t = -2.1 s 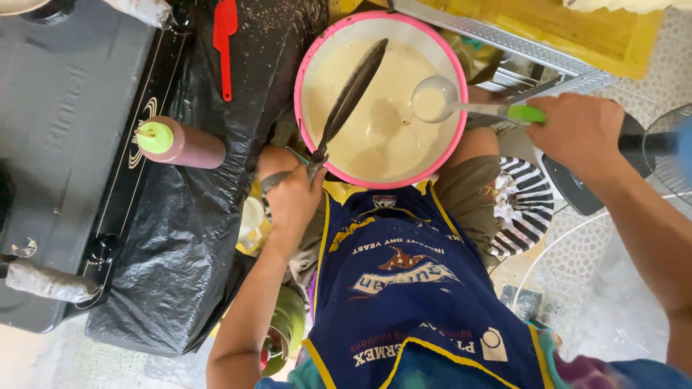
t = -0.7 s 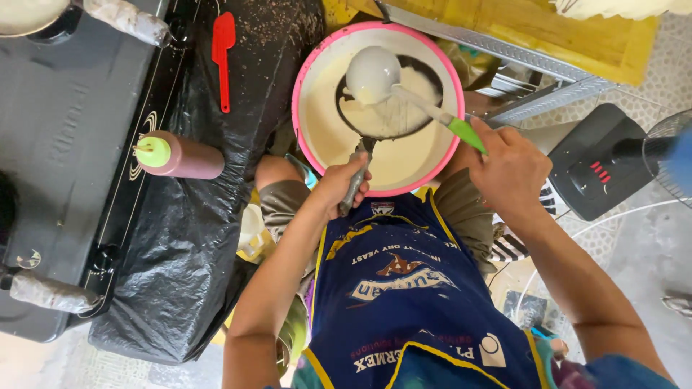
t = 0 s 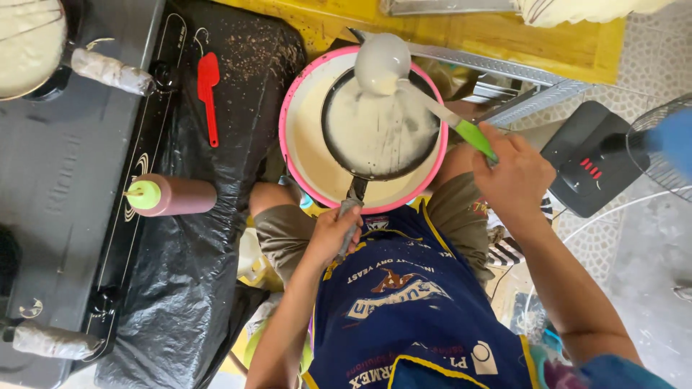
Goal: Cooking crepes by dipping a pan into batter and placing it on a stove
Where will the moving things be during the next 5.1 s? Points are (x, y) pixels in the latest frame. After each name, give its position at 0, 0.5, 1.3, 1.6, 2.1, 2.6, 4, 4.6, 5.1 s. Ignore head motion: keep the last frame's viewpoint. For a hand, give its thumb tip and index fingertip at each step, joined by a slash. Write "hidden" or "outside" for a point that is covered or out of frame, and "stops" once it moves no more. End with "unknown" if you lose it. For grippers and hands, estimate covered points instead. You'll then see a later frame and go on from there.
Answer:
black crepe pan with wrapped handle: (381, 124) (344, 121) (373, 131) (361, 128) (346, 117) (362, 141) outside outside hidden
black crepe pan with wrapped handle: hidden outside outside outside outside outside outside (288, 21) outside
ladle with green handle: (432, 106) (445, 121) (438, 105) (428, 127) (439, 140) (425, 175) hidden (434, 202) (434, 202)
left hand: (357, 208)/(359, 223) (330, 201)/(310, 215) (342, 214)/(342, 228) (337, 207)/(338, 221) (332, 202)/(324, 215) (312, 208)/(293, 207) (122, 271)/(143, 267) (0, 377)/(41, 326) unknown
right hand: (477, 152)/(479, 124) (484, 158)/(490, 141) (481, 165)/(482, 138) (478, 183)/(480, 156) (488, 198)/(492, 170) (456, 200)/(452, 188) outside (401, 125)/(352, 115) outside

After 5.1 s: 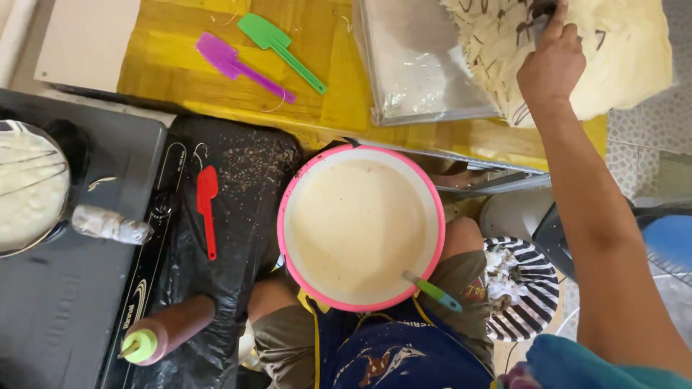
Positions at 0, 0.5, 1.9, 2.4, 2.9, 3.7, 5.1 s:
black crepe pan with wrapped handle: (538, 6) hidden (341, 248) (342, 235) outside (316, 233) (302, 201)
ladle with green handle: (422, 285) (422, 285) (422, 285) (422, 285) (417, 266) (409, 237) (349, 212)
squeeze bottle of chocolate sauce with green cap: (169, 330) (169, 330) (356, 243) (416, 267) (165, 297) (170, 315) (170, 315)
right hand: (541, 54)/(568, 1) (531, 31)/(545, 11) (353, 257)/(348, 208) (403, 286)/(407, 241) (184, 313)/(167, 267) (436, 233)/(435, 237) (420, 223)/(399, 209)

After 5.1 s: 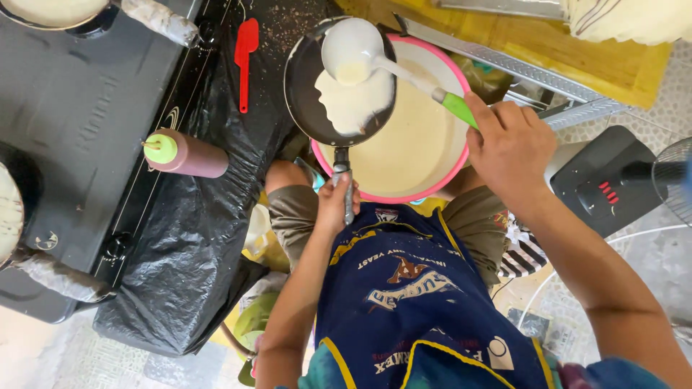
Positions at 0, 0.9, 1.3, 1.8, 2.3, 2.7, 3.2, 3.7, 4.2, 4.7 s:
black crepe pan with wrapped handle: (338, 86) (394, 113) (406, 105) (401, 106) (396, 112) (396, 113) (395, 129) (397, 123) (369, 97) outside
black crepe pan with wrapped handle: (54, 11) (54, 11) (54, 11) (54, 11) (54, 11) (54, 11) (54, 11) (54, 11) (54, 11) outside
ladle with green handle: (413, 80) (442, 98) (449, 96) (473, 96) (470, 93) (455, 100) (456, 162) (437, 182) (450, 191) (450, 191)
left hand: (345, 173)/(353, 185) (365, 189)/(357, 201) (376, 189)/(372, 202) (374, 192)/(372, 205) (368, 189)/(363, 203) (370, 191)/(367, 207) (337, 191)/(318, 192) (339, 187)/(320, 185) (359, 185)/(361, 195) (204, 55)/(224, 63)
right hand: (479, 121)/(464, 96) (481, 147)/(487, 119) (491, 146)/(498, 119) (519, 153)/(528, 123) (495, 140)/(509, 115) (486, 151)/(497, 126) (489, 185)/(483, 175) (461, 195)/(452, 188) (345, 130)/(328, 108) outside

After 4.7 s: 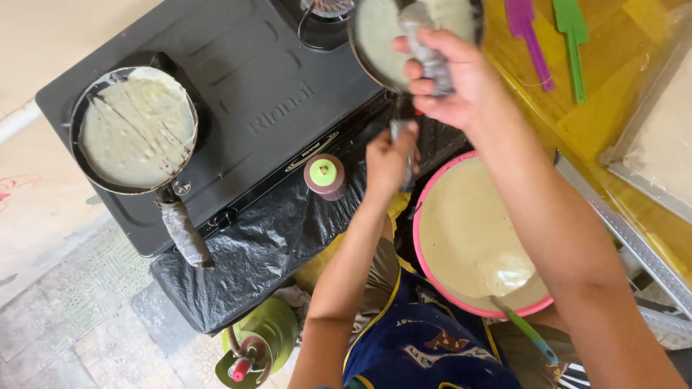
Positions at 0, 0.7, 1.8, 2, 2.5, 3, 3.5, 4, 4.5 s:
black crepe pan with wrapped handle: (400, 38) outside (303, 16) stops
black crepe pan with wrapped handle: (416, 11) outside outside (477, 113) (192, 196) (455, 243) (500, 262) (209, 162) (295, 135)
squeeze bottle of chocolate sauce with green cap: (324, 177) (324, 177) (324, 177) (324, 177) (319, 181) (512, 293) (583, 355) (374, 198) hidden
red spatula: (404, 128) (404, 128) (404, 128) (404, 128) (404, 128) (404, 128) (404, 128) (404, 128) (417, 117)
left hand: (412, 128)/(414, 135) (337, 83)/(349, 78) (525, 281)/(523, 253) (538, 296)/(520, 250) (282, 316)/(271, 317) (414, 321)/(402, 316) (443, 329)/(431, 332) (291, 306)/(293, 302) (334, 299)/(329, 299)
right hand: (422, 36)/(401, 43) outside outside (543, 247)/(504, 248) (297, 201)/(325, 155) (492, 309)/(501, 261) (543, 353)/(569, 321) (360, 227)/(381, 176) (391, 150)/(408, 145)

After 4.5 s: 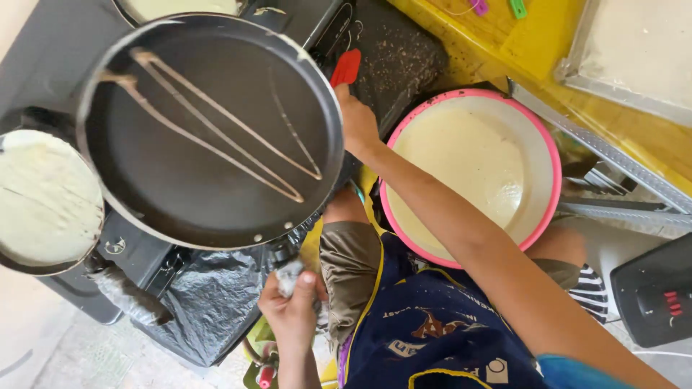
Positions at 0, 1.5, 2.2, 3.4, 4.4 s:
black crepe pan with wrapped handle: (211, 132) (610, 229) (375, 153) (442, 155) (432, 137)
ladle with green handle: (508, 248) (508, 248) (508, 248) (562, 202) (526, 163)
red spatula: (346, 71) outside (517, 24) hidden hidden
left hand: (307, 274)/(305, 276) (514, 298)/(501, 302) (375, 257)/(374, 259) (397, 214)/(375, 215) (416, 217)/(423, 227)
right hand: (328, 114)/(342, 102) (687, 324)/outside (516, 17)/(523, 2) (625, 233)/(628, 214) (586, 215)/(589, 187)

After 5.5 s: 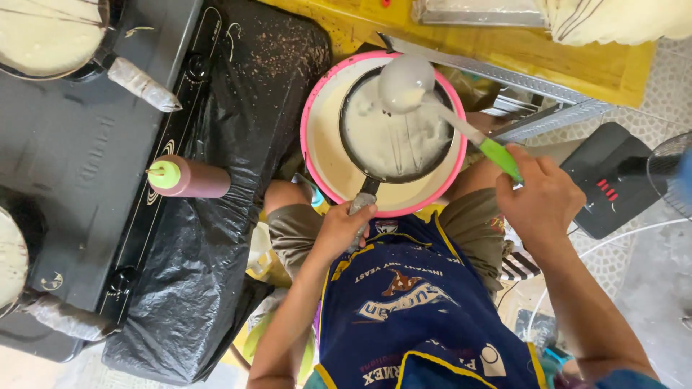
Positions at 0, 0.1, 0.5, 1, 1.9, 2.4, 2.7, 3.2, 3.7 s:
black crepe pan with wrapped handle: (397, 124) (402, 124) (396, 127) (371, 126) (404, 143) (372, 136) (390, 142) (379, 126) (379, 121)
ladle with green handle: (454, 121) (445, 125) (445, 117) (452, 152) (460, 118) (474, 125) (443, 177) (427, 192) hidden
left hand: (372, 208)/(370, 219) (376, 211)/(373, 220) (370, 214)/(370, 225) (341, 212)/(317, 209) (369, 216)/(368, 228) (350, 215)/(333, 216) (330, 206)/(311, 200) (334, 196)/(319, 195) (323, 207)/(324, 197)
right hand: (510, 174)/(514, 142) (505, 172)/(508, 143) (499, 163)/(503, 138) (489, 183)/(489, 168) (511, 171)/(511, 141) (514, 173)/(520, 147) (479, 198)/(474, 192) (451, 203)/(447, 194) (178, 290)/(166, 266)

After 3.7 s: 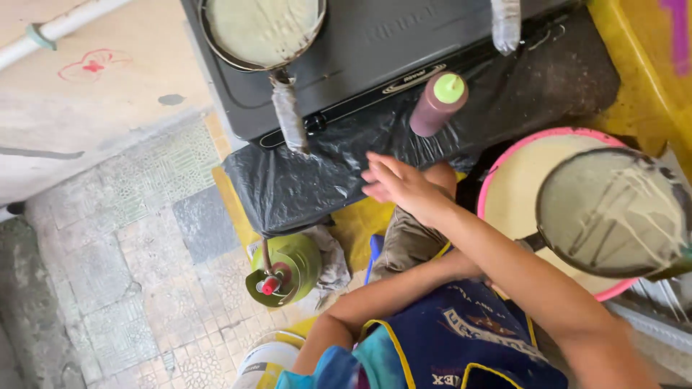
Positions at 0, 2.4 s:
black crepe pan with wrapped handle: (263, 24) outside
right hand: (381, 173)/(384, 147) outside

